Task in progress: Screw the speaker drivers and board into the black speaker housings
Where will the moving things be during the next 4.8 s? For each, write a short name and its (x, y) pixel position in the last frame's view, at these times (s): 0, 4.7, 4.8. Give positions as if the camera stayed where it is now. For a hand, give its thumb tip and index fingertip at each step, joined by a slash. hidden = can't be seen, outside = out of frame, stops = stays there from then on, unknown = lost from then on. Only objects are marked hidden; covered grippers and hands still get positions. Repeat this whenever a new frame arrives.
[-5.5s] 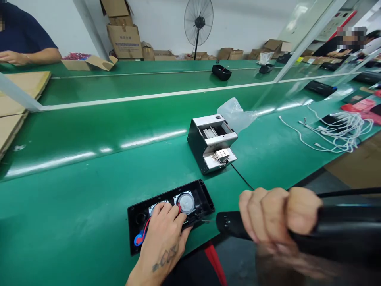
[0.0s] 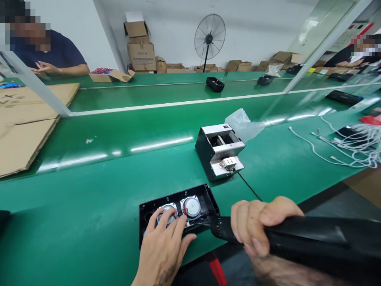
black speaker housing with two drivers: (177, 217) (172, 224) (185, 220)
small green circuit board with wires: hidden (152, 224) (164, 223)
left hand: (193, 230)/(186, 220) (132, 233)/(136, 210) (144, 238)/(143, 214)

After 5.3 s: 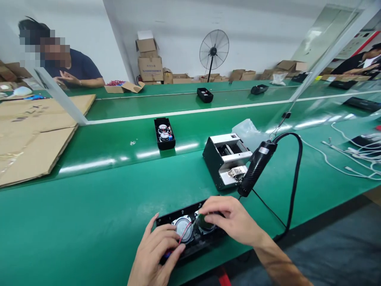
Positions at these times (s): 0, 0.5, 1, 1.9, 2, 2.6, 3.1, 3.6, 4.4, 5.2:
black speaker housing with two drivers: (192, 231) (195, 232) (195, 231) (189, 210) (189, 210) (187, 206) (188, 206) (196, 225) (195, 226) (198, 219)
black electric screwdriver: (257, 169) (257, 169) (257, 169) (257, 169) (257, 169) (257, 169) (257, 169) (257, 169) (313, 169) hidden
small green circuit board with wires: (203, 222) (196, 238) (189, 254) hidden hidden hidden hidden (201, 238) stops
left hand: (177, 242)/(177, 245) (182, 255)/(186, 246) (185, 251)/(188, 247) (181, 228)/(169, 219) (182, 228)/(169, 220) (180, 222)/(171, 217) (182, 223)/(171, 218) (188, 251)/(183, 247) (193, 247)/(187, 244) (196, 242)/(193, 240)

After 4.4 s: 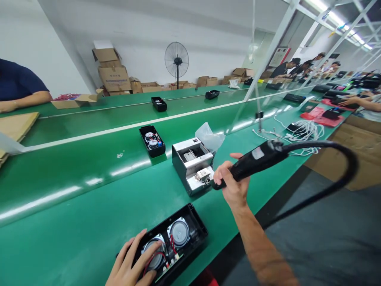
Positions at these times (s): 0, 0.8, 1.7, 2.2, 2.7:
black speaker housing with two drivers: (167, 246) (170, 237) (173, 236) (174, 236) (163, 243)
black electric screwdriver: (250, 164) hidden (200, 273) (202, 274) hidden
left hand: (163, 273)/(160, 271) (170, 264)/(166, 264) (175, 260)/(171, 259) (175, 261)/(175, 252) (163, 270)/(156, 272)

